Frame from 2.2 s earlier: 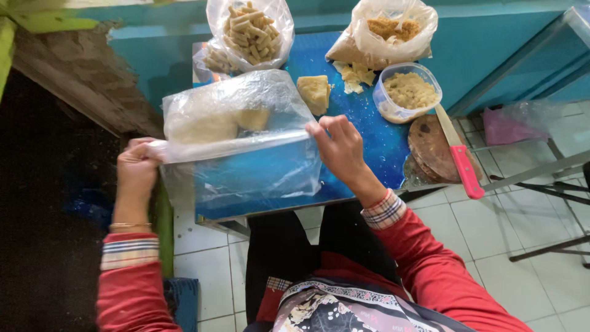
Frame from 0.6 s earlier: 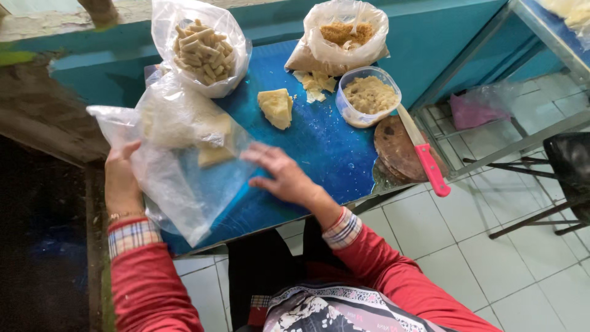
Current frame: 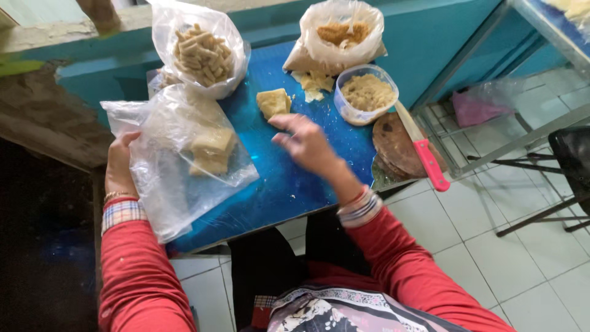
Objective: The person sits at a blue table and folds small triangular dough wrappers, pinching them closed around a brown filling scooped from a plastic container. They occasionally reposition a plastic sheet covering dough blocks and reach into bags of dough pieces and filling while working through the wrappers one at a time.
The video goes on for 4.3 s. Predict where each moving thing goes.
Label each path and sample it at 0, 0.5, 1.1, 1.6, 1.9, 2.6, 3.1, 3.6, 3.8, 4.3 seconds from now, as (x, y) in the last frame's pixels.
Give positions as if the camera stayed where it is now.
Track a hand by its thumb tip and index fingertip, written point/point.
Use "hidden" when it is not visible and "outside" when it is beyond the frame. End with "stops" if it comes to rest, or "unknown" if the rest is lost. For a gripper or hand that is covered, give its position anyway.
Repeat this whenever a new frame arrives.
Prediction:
clear plastic sheet: (180, 161) (169, 148) stops
plastic bag of rolled dough pieces: (201, 52) (201, 52) (205, 55) (195, 34) (189, 34) (191, 44) stops
stack of triangular dough wrappers: (273, 103) (273, 103) (273, 103) (273, 103) (273, 103) (273, 103) (273, 103) (270, 118) (255, 109) (252, 110)
left hand: (141, 121)/(144, 112) (232, 170)/(235, 157) (181, 35)/(164, 52) (123, 1)/(117, 5) (126, 6)/(110, 5) (131, 14)/(129, 18) (224, 100)/(219, 69) (257, 101)/(247, 98) (248, 105)/(228, 96) (237, 106)/(228, 96)
right hand: (276, 139)/(274, 120) (265, 93)/(269, 85) (220, 33)/(233, 25) outside (240, 8)/(244, 16) (239, 13)/(245, 20) (275, 99)/(279, 78) (264, 112)/(262, 98) (251, 108)/(243, 95) (256, 104)/(250, 93)

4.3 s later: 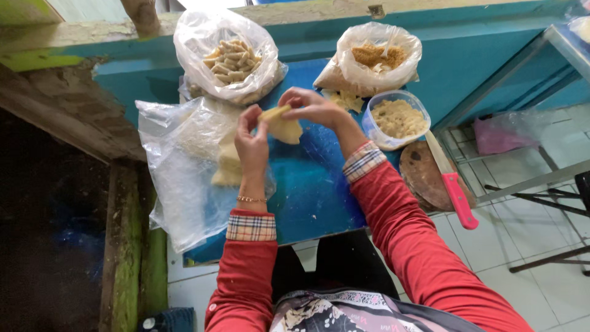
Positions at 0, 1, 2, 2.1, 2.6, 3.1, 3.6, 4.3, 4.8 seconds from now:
stack of triangular dough wrappers: (281, 124) (275, 124) (267, 122) stops
thin triangular dough wrapper: hidden hidden hidden hidden hidden (307, 147) (356, 148) (325, 181) (325, 181)
thin triangular dough wrapper: hidden hidden (295, 131) (295, 130) (300, 141) (290, 138) (286, 137) (314, 146) (321, 149)
left hand: (264, 117)/(256, 106) (246, 116)/(248, 112) (294, 130)/(296, 127) (296, 134)/(297, 130) (296, 137)/(297, 135) (293, 138)/(290, 139) (278, 127)/(271, 128) (308, 139)/(311, 138) (312, 142)/(320, 139)
right hand: (283, 117)/(278, 105) (271, 114)/(266, 105) (301, 136)/(305, 127) (300, 141)/(304, 132) (309, 137)/(304, 137) (303, 139)/(302, 131) (364, 138)/(358, 135) (315, 164)/(326, 148) (326, 150)/(329, 144)

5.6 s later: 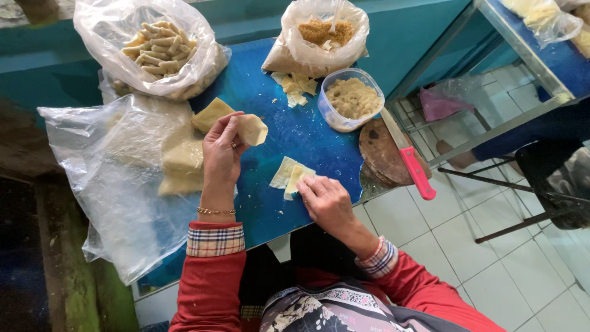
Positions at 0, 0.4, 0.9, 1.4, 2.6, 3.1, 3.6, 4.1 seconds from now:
thin triangular dough wrapper: (298, 180) (321, 151) (293, 186) (297, 186) (290, 184) (286, 185) (290, 184) (293, 181)
right hand: (305, 192)/(301, 181) (328, 144)/(320, 142) (292, 202)/(297, 187) (296, 173)/(296, 164) (307, 177)/(308, 169) (297, 179)/(300, 169) (297, 177)/(296, 169) (298, 177)/(302, 166)

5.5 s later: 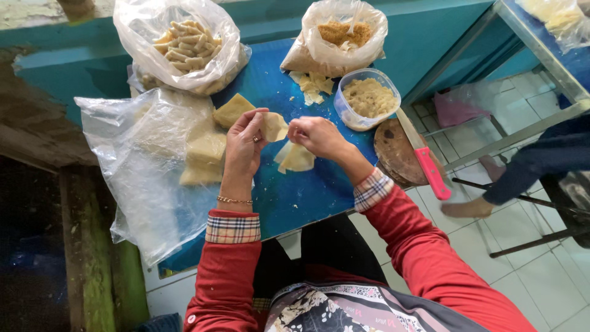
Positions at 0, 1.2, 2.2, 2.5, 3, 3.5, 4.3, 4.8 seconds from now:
thin triangular dough wrapper: (298, 159) (291, 151) stops
thin triangular dough wrapper: (274, 126) (272, 127) (298, 163) (293, 164) (298, 163) stops
left hand: (258, 114)/(265, 111) (257, 114)/(264, 111) (288, 162)/(284, 162) (285, 164)/(281, 161) (285, 165)/(284, 164) stops
right hand: (292, 137)/(292, 133) (309, 157)/(302, 150) (303, 156)/(302, 152) (295, 156)/(296, 151) (352, 126)/(354, 118) (347, 127)/(355, 113) (312, 141)/(291, 134) (304, 121)/(277, 115)

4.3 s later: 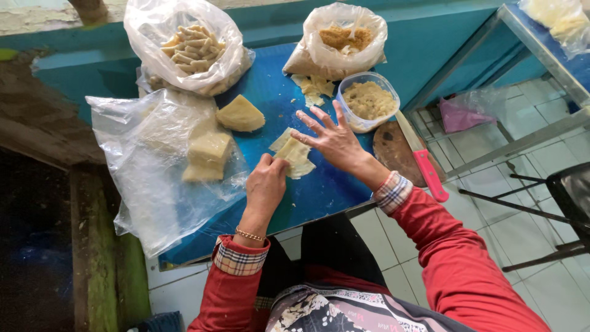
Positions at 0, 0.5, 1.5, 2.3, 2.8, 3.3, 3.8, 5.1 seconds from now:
small flat filling scoop: hidden hidden hidden hidden hidden hidden (334, 44) (307, 158)
right hand: (313, 143)/(293, 136) (306, 124)/(279, 118) (324, 123)/(306, 104) (371, 131)/(365, 124) (343, 58)/(351, 46) (345, 61)/(357, 48) (341, 41)/(334, 43) (318, 154)/(317, 152)

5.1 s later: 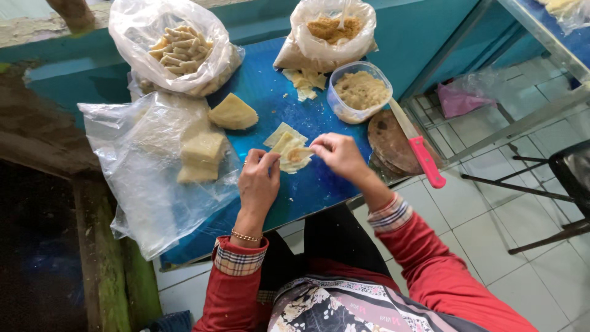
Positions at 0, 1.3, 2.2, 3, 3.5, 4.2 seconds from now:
thin triangular dough wrapper: (295, 160) (296, 162) (295, 161) (295, 161) (291, 164) (293, 178)
small flat filling scoop: (302, 152) (304, 140) (343, 38) stops
left hand: (277, 161)/(277, 157) (282, 172)/(289, 159) (280, 166)/(274, 164) (290, 169)/(287, 158) (286, 167)/(286, 167) (291, 183)/(286, 180)
right hand: (314, 148)/(313, 146) (321, 137)/(318, 136) (314, 142)/(317, 144) (302, 170)/(302, 152) (294, 171)/(293, 162) (298, 183)/(300, 179)

